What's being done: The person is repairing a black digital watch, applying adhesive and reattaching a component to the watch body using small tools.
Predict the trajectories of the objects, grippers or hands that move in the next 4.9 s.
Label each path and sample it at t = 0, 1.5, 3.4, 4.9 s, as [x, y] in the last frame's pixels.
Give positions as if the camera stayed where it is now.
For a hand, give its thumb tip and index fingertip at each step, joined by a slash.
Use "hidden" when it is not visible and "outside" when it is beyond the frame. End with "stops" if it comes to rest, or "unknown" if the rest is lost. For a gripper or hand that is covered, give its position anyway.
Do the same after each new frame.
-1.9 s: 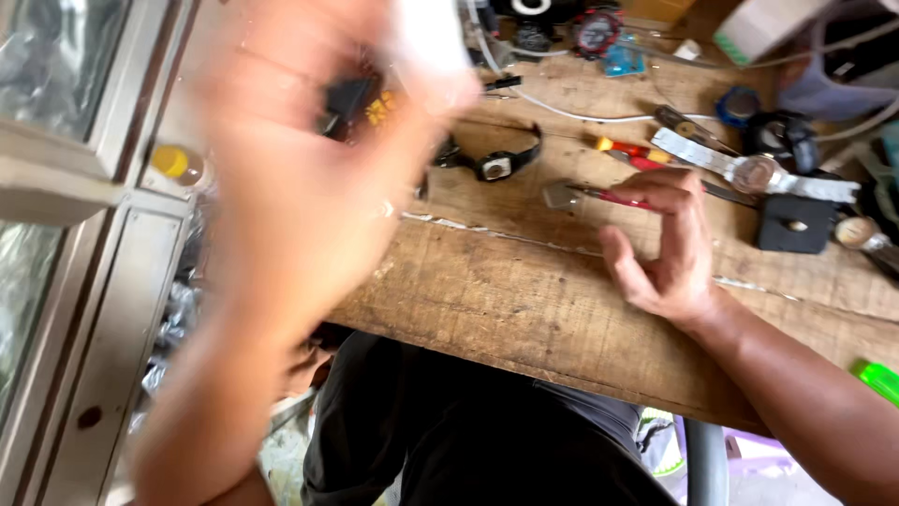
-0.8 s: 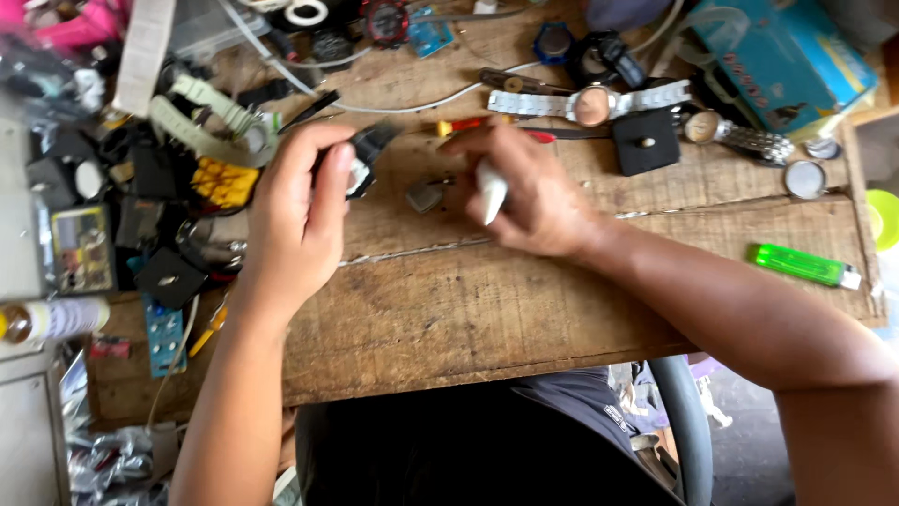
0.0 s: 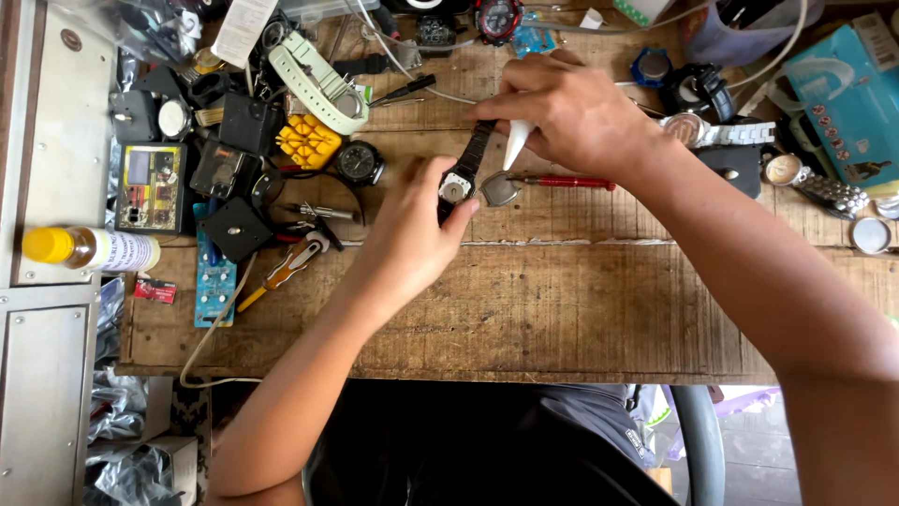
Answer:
black digital watch: [457, 186] [446, 172] [431, 168] [436, 171]
small white glue bottle: [521, 126] [511, 147] [532, 151] [529, 154]
white pointed glue cap: [513, 150] [405, 89] hidden hidden
left hand: [476, 207]/[457, 166] [405, 88]/[389, 77] [433, 127]/[448, 126] [437, 134]/[452, 140]
right hand: [500, 119]/[472, 112] [510, 165]/[497, 151] [517, 156]/[515, 147] [517, 153]/[512, 148]

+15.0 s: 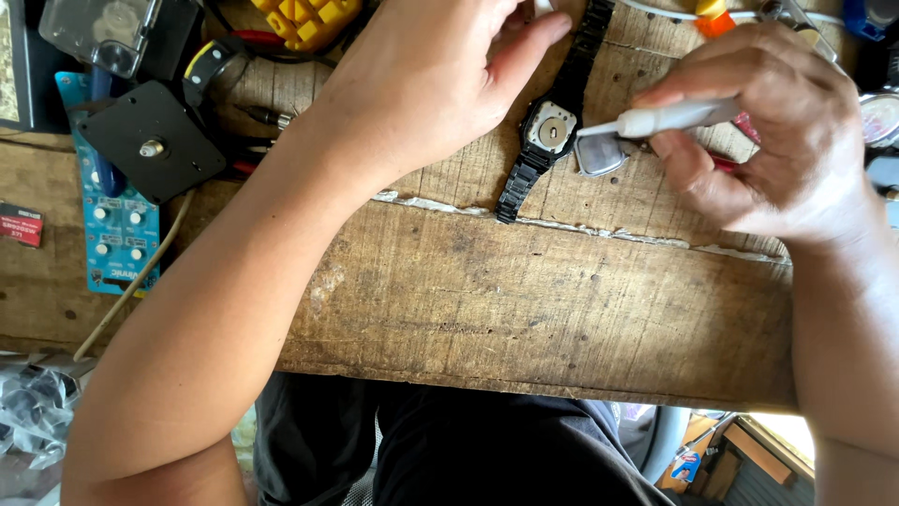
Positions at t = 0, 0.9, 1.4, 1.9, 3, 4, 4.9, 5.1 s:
small white glue bottle: [681, 115] [765, 48] [788, 80] [766, 97] [747, 98] outside outside outside
white pointed glue cap: [542, 6] outside [823, 51] [893, 93] [804, 55] outside outside outside
left hand: [553, 28]/[536, 15] [629, 49]/outside [672, 77]/outside [711, 100]/[825, 12] [705, 78]/outside [625, 34]/outside [627, 40]/outside [628, 42]/outside
right hand: [659, 124]/[659, 101] [722, 76]/[720, 20] [715, 110]/[714, 45] [730, 119]/[698, 69] [682, 117]/[699, 38] outside outside outside

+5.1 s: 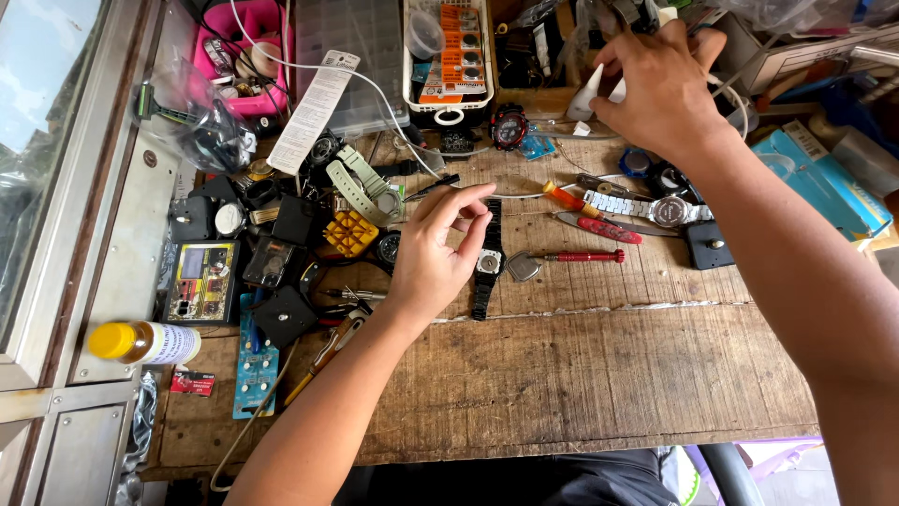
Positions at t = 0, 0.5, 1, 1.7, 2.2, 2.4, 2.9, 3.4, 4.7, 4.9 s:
black digital watch: [487, 261] [487, 261] [487, 261] [487, 261] [492, 262] [491, 262] [490, 264] [497, 265] [501, 279] [502, 286]
left hand: [485, 215]/[492, 188] [540, 267]/[547, 247] [537, 272]/[546, 253] [552, 289]/[557, 284] [519, 280]/[464, 246] [516, 289]/[467, 248] [507, 283]/[466, 297] [513, 281]/[480, 309] [528, 298]/[483, 315] [522, 287]/[469, 311]
right hand: [599, 102]/[603, 64] [503, 226]/[501, 202] [504, 222]/[501, 200] [513, 217]/[516, 172] [568, 256]/[560, 235] [568, 265]/[562, 239] [587, 253]/[589, 243] [565, 265]/[568, 243] [523, 326]/[536, 326] [522, 332]/[536, 334]

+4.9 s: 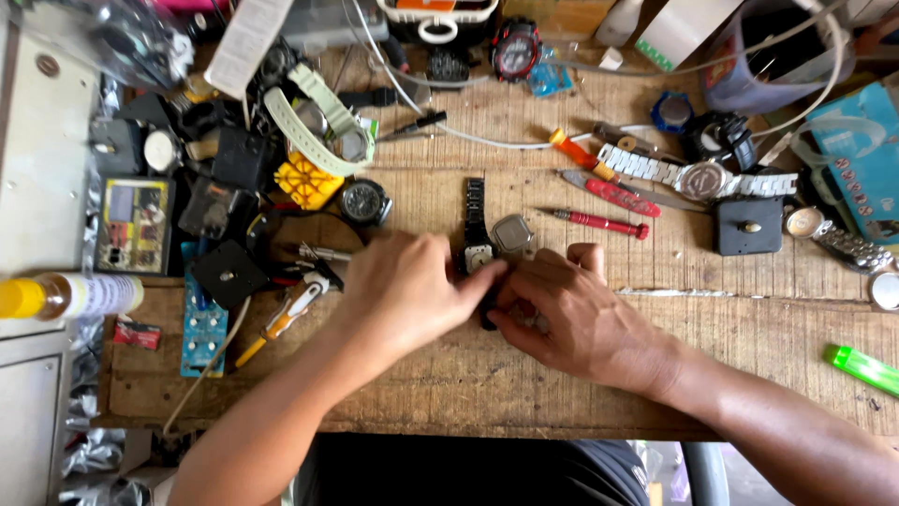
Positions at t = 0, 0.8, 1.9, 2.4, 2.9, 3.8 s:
left hand: [500, 265]/[439, 281] [445, 236]/[458, 213] [438, 202]/[448, 195] [440, 201]/[449, 194] [441, 204]/[451, 195] [445, 215]/[460, 194]
right hand: [495, 315]/[511, 317] [480, 335]/[476, 317] [666, 183]/[660, 173] unknown

